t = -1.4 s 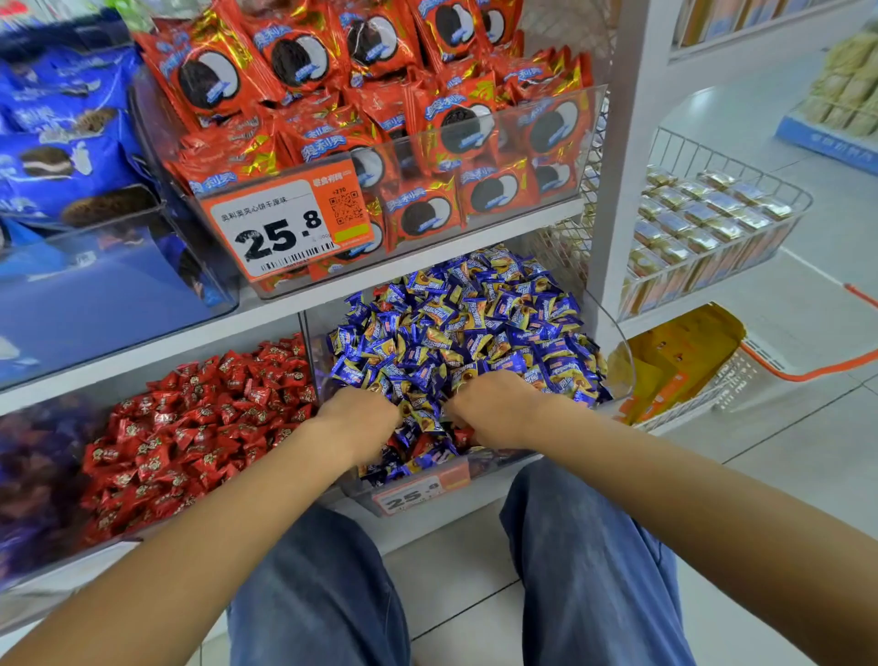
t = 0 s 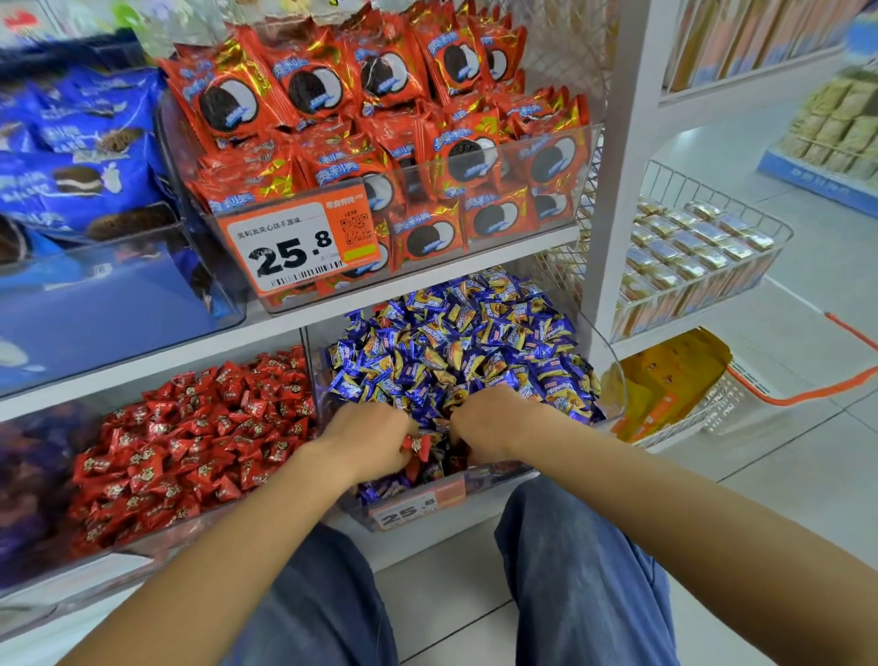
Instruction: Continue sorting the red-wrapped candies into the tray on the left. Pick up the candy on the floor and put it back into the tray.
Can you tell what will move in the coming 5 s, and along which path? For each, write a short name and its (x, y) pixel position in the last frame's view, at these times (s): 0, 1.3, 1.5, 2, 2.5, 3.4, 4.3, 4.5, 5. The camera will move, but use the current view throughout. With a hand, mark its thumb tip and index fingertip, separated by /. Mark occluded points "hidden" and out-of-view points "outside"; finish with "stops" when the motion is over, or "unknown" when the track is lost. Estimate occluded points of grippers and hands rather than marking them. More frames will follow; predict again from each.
blue and gold wrapped candy: hidden (516, 518) (516, 518) (516, 518) (516, 518) (528, 518) (564, 520) (571, 526) (458, 480)
handful of red-wrapped candies: (416, 448) (210, 426) hidden hidden hidden hidden hidden hidden hidden
left hand: (408, 446)/(422, 427) (228, 423)/(215, 414) (148, 398)/(189, 415) (206, 453)/(226, 449) (512, 549)/(518, 564) (527, 536)/(529, 518) (566, 534)/(581, 516) (565, 536)/(586, 537) (469, 481)/(465, 476)
right hand: (476, 433)/(480, 437) (282, 394)/(286, 401) (197, 381)/(213, 388) (367, 386)/(349, 404) (577, 505)/(570, 513) (569, 549)/(560, 545) (571, 527)/(560, 524) (578, 527)/(567, 517) (499, 467)/(485, 465)

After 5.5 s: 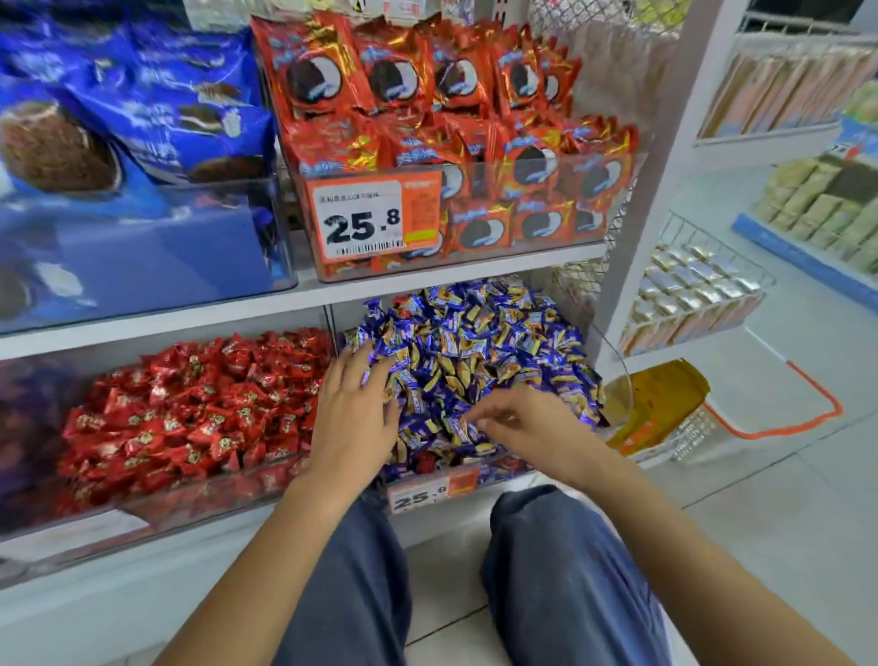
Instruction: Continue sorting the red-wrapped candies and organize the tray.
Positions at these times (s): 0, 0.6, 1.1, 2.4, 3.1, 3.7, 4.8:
left hand: (390, 400)/(388, 357) (366, 398)/(363, 354) (502, 425)/(548, 429) (466, 442)/(510, 429) (472, 356)/(474, 319) (448, 373)/(456, 351) (452, 340)/(444, 345)
right hand: (478, 417)/(463, 415) (466, 369)/(457, 372) (599, 396)/(612, 353) (612, 420)/(585, 411) (612, 416)/(590, 400) (500, 393)/(486, 376) (481, 393)/(483, 381)

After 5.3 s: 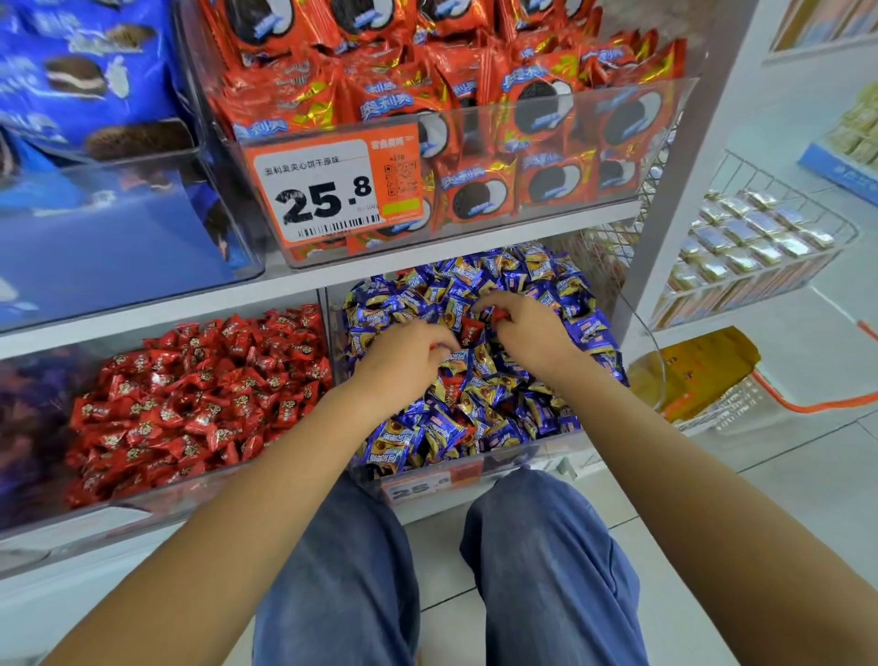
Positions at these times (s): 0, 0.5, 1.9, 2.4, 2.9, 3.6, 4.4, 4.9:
handful of red-wrapped candies: (490, 316) (479, 338) hidden (493, 355) (542, 358) (543, 366) (479, 384) (527, 378)
left hand: (447, 343)/(457, 343) (445, 398)/(465, 353) (435, 386)/(446, 354) (444, 370)/(449, 362) (495, 396)/(499, 359) (453, 341)/(437, 354) (465, 392)/(439, 383) (442, 381)/(472, 382)
right hand: (505, 316)/(473, 301) (472, 340)/(468, 335) (469, 391)/(461, 363) (481, 366)/(483, 357) (526, 370)/(526, 367) (520, 377)/(529, 369) (477, 391)/(482, 393) (519, 387)/(538, 397)

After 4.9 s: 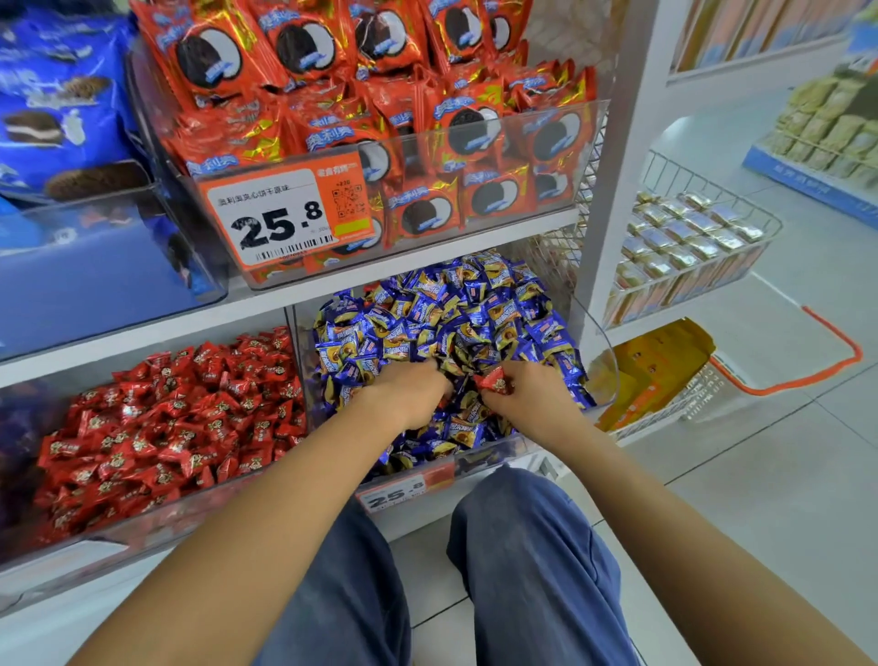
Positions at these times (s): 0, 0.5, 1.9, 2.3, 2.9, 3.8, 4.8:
handful of red-wrapped candies: (491, 380) (457, 384) hidden hidden hidden hidden hidden
handful of red-wrapped candies: hidden hidden hidden hidden (371, 401) hidden (428, 375)
left hand: (412, 389)/(443, 389) (402, 347)/(402, 355) (343, 431)/(335, 429) (377, 431)/(362, 440) (380, 395)/(358, 414) (386, 378)/(392, 370) (436, 375)/(425, 382)
right hand: (485, 389)/(503, 397) (440, 369)/(438, 381) (466, 381)/(454, 383) (429, 394)/(413, 383) (429, 401)/(414, 378) (477, 351)/(475, 343) (469, 371)/(480, 367)

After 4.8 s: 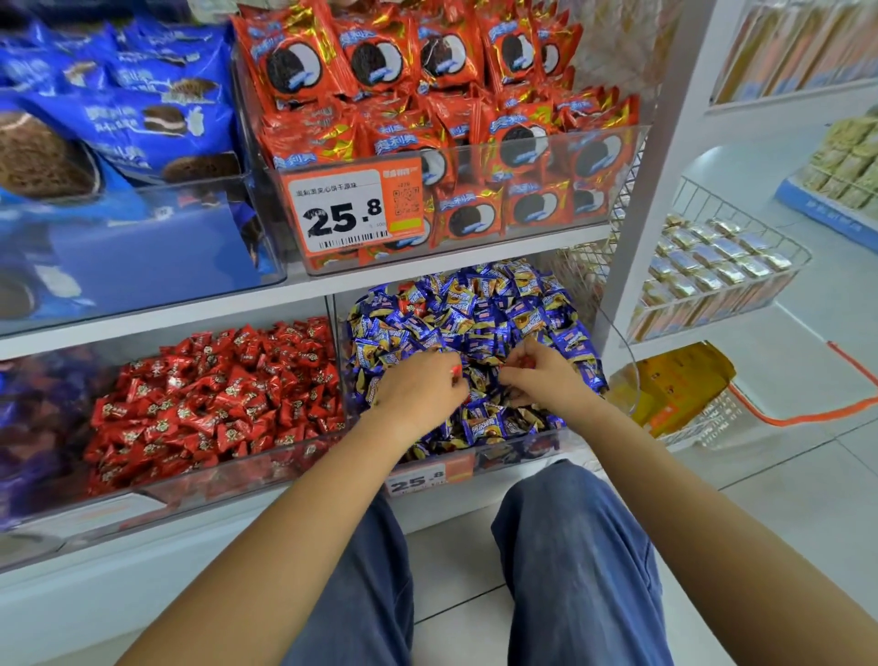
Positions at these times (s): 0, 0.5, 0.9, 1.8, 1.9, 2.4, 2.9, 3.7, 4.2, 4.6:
handful of red-wrapped candies: (456, 371) (446, 379) (434, 376) (400, 366) (404, 369) (406, 379) (405, 379) (297, 395) hidden hidden
left hand: (464, 371)/(452, 378) (450, 379)/(442, 378) (465, 400)/(449, 399) (416, 368)/(404, 379) (420, 370)/(409, 380) (419, 378)/(408, 386) (418, 378)/(406, 387) (299, 377)/(309, 366) (196, 371)/(214, 363) (379, 394)/(391, 369)
right hand: (495, 371)/(506, 368) (488, 347)/(477, 340) (502, 362)/(493, 359) (478, 375)/(456, 360) (463, 388)/(450, 386) (463, 431)/(473, 438) (455, 435)/(461, 431) (365, 364)/(350, 349) (319, 329)/(304, 317) (540, 367)/(532, 349)

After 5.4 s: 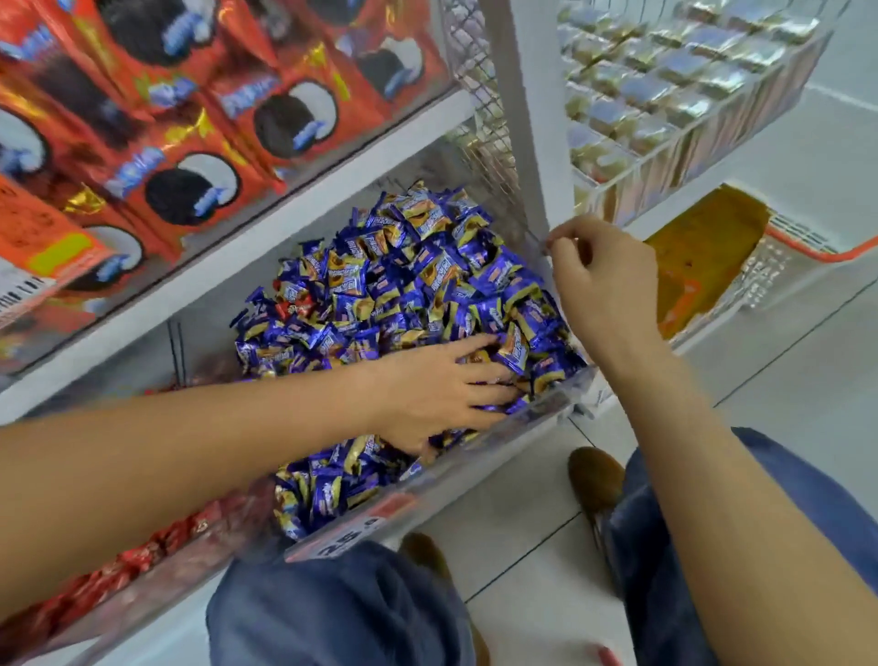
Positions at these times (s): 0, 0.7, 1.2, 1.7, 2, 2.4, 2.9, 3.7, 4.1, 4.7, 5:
left hand: (438, 444)/(493, 397) (369, 380)/(378, 310) (456, 410)/(500, 378) (395, 358)/(430, 329) (398, 366)/(394, 336) (341, 397)/(330, 312) (336, 360)/(336, 331) (259, 380)/(287, 373) (400, 395)/(402, 349) (320, 389)/(319, 378) (350, 470)/(356, 389)
right hand: (565, 237)/(545, 243) (546, 268)/(545, 262) (545, 258)/(546, 256) (554, 254)/(553, 252) (551, 256)/(558, 235) (453, 376)/(444, 369) (456, 433)/(471, 385) (454, 355)/(417, 333) (440, 351)/(473, 326) (424, 388)/(399, 367) (413, 364)/(393, 355)

